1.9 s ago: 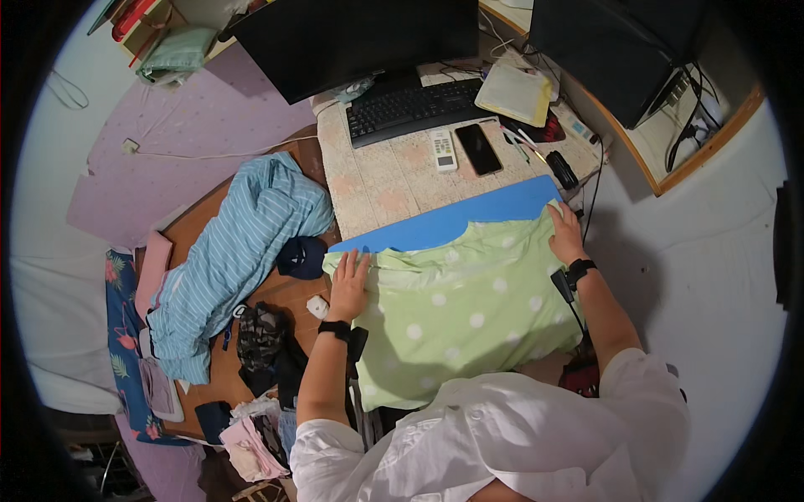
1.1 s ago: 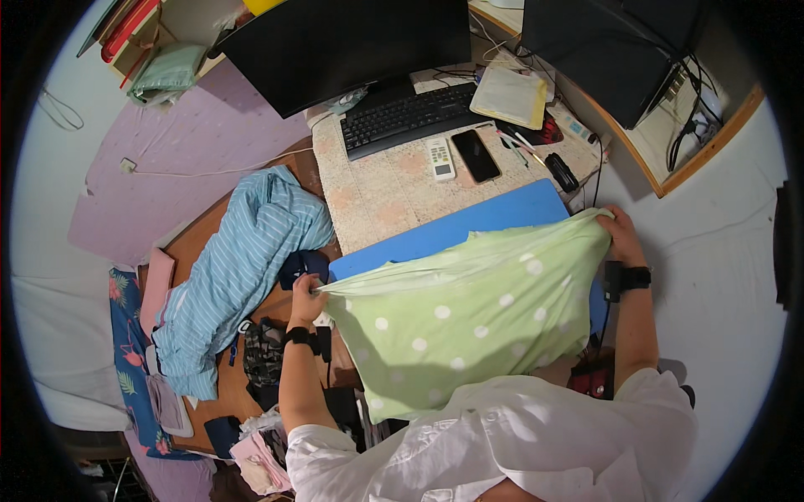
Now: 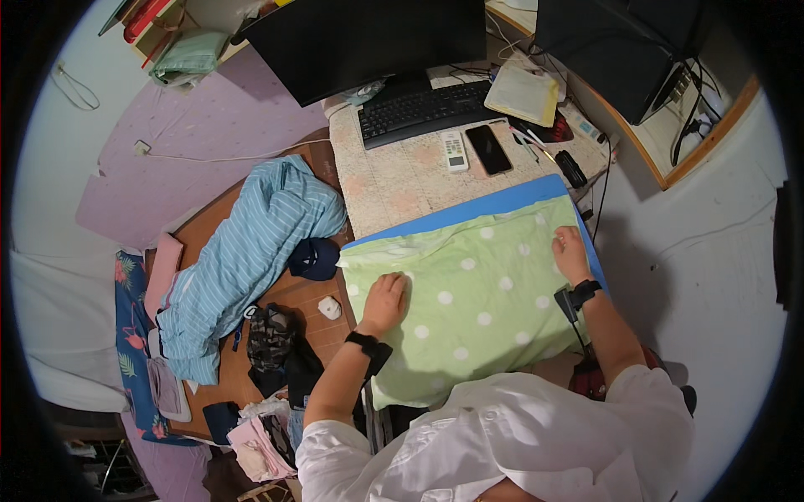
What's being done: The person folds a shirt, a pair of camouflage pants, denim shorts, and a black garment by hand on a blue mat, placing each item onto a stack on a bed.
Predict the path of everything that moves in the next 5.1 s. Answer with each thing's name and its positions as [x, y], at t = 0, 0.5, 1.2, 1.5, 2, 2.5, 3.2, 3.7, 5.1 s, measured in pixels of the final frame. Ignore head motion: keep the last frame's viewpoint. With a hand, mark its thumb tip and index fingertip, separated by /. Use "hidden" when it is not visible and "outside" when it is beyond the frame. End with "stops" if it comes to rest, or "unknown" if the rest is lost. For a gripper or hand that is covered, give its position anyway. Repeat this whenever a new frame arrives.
light green polka-dot shirt: [467, 299] [467, 295] [465, 298] [468, 298] [471, 316] [470, 330] [470, 324] [472, 331] [461, 301]
left hand: [404, 296]/[405, 278] [368, 270]/[356, 248] [372, 372]/[386, 371] [374, 397]/[379, 390] [339, 396]/[342, 399] [338, 397]/[340, 395] [327, 387]/[321, 371] [333, 401]/[333, 394] [333, 289]/[342, 296]
right hand: [556, 242]/[556, 232] [546, 253]/[546, 240] [577, 313]/[582, 311] [572, 335]/[584, 322] [602, 320]/[596, 320] [605, 333]/[602, 325] [617, 312]/[618, 305] [635, 307]/[637, 308] [552, 205]/[546, 212]

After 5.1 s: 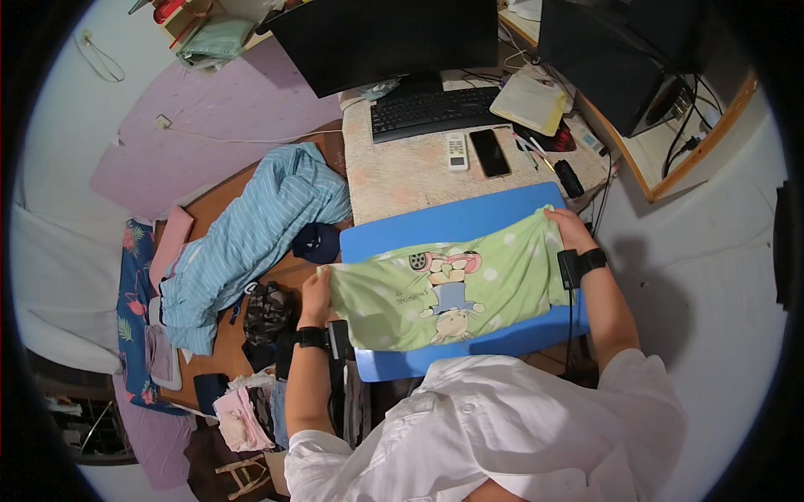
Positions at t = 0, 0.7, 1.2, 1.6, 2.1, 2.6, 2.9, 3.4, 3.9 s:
light green polka-dot shirt: [447, 291] [434, 290] [434, 292] [431, 297] [406, 308] [336, 275] [297, 233] [361, 222] [516, 164]
left hand: [328, 268]/[337, 275] [411, 300]/[418, 310] [412, 317]/[416, 324] [414, 341]/[413, 333] [356, 351]/[356, 341] [232, 285]/[232, 272] [173, 221]/[177, 200] [220, 140]/[232, 122] [354, 54]/[370, 46]
right hand: [545, 209]/[539, 216] [420, 311]/[420, 302] [457, 271]/[446, 265] [456, 254]/[445, 255] [449, 276]/[450, 270] [417, 186]/[415, 178] [465, 106]/[451, 85] [554, 141]/[545, 112] [678, 226]/[693, 209]

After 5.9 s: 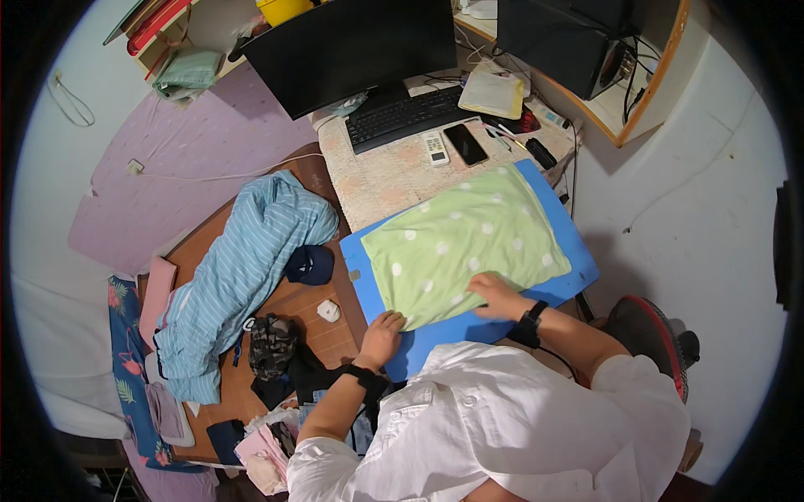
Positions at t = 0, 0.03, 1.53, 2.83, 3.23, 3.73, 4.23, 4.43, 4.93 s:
light green polka-dot shirt: [462, 245] [464, 245] [445, 259] [442, 265] [441, 273] [443, 268] [375, 356] [335, 422] [320, 469]
left hand: [395, 333]/[403, 318] [396, 333]/[404, 317] [362, 233]/[358, 231] [442, 300]/[408, 281] [404, 298]/[381, 309] [419, 304]/[413, 303] [342, 409]/[329, 392] [313, 475]/[301, 460] outside/[288, 499]
right hand: [480, 305]/[473, 287] [470, 313]/[461, 293] [433, 318]/[428, 312] [497, 252]/[489, 241] [495, 255]/[507, 242] [482, 258]/[480, 249] [401, 323]/[394, 311] [349, 408]/[341, 394] [308, 470]/[299, 462]

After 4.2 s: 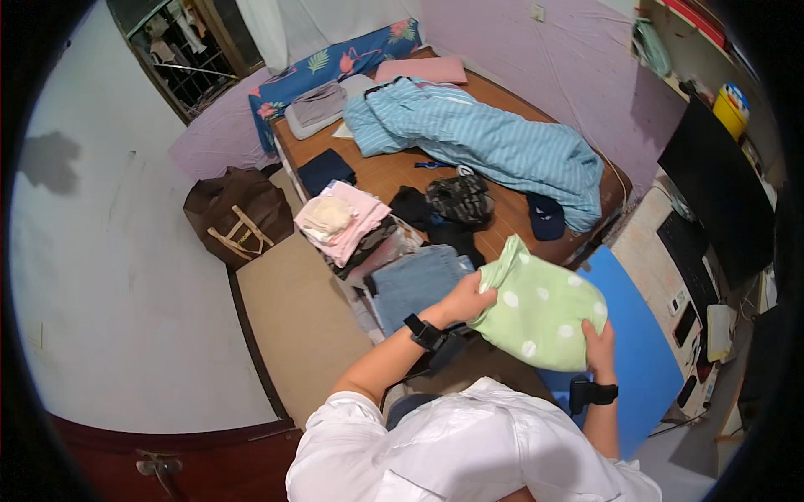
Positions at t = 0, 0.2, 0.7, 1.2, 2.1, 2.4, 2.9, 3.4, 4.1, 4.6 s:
light green polka-dot shirt: [540, 307] [449, 290] [349, 276] [311, 185] [334, 216] [336, 220] [340, 226] stops
camouflage pants: [459, 198] [459, 198] [459, 198] [459, 198] [459, 198] [459, 198] [459, 198] [463, 198] [454, 207] [426, 151]
left hand: [497, 292]/[506, 274] [401, 278]/[411, 261] [315, 262]/[320, 249] [280, 182]/[285, 168] [349, 245]/[350, 219] unknown
right hand: [587, 321]/[588, 312] [521, 301]/[524, 288] [402, 270]/[403, 258] [358, 208]/[367, 198] [372, 259]/[384, 253] [384, 252]/[388, 251] [423, 255]/[422, 254] [438, 254]/[438, 253] [441, 252]/[442, 250] [404, 171]/[447, 155]

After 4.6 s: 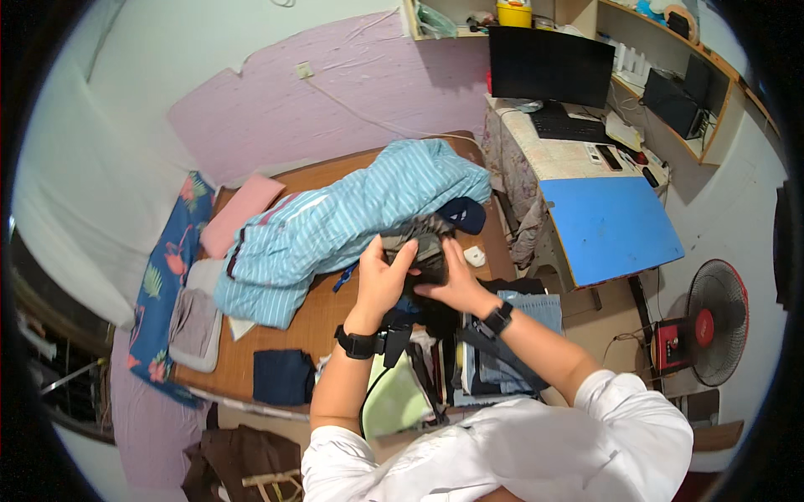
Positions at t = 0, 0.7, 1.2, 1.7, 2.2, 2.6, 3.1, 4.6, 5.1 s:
camouflage pants: [418, 251] [475, 396] outside [598, 481] [682, 392] [688, 345] [691, 316] [663, 248] [663, 255]
left hand: [413, 243]/[410, 241] outside unknown
right hand: [421, 286]/[440, 235] [489, 415]/[482, 359] outside/[498, 499] outside/[622, 467] [714, 388]/[717, 369] [718, 345]/[719, 329] [710, 304]/[705, 292] [696, 231]/[692, 215] [696, 226]/[694, 222]

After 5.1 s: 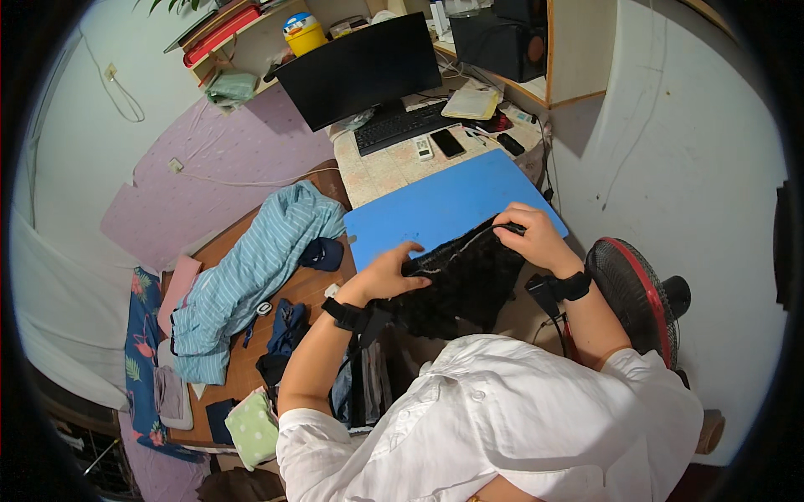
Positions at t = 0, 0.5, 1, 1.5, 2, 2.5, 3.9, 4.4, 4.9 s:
left hand: [427, 278]/[418, 248] [441, 292]/[456, 271] [448, 279]/[452, 274] [429, 248]/[436, 234] [432, 252]/[435, 237] [439, 255]/[434, 258] [422, 286]/[410, 277] [416, 307]/[428, 280] [444, 318]/[456, 293]
right hand: [501, 232]/[500, 225] [483, 231]/[482, 224] [482, 234]/[482, 228] [474, 291]/[474, 278] [468, 305]/[469, 287] [496, 265]/[495, 255] [502, 251]/[487, 250] [493, 239]/[478, 243] [498, 242]/[485, 241]

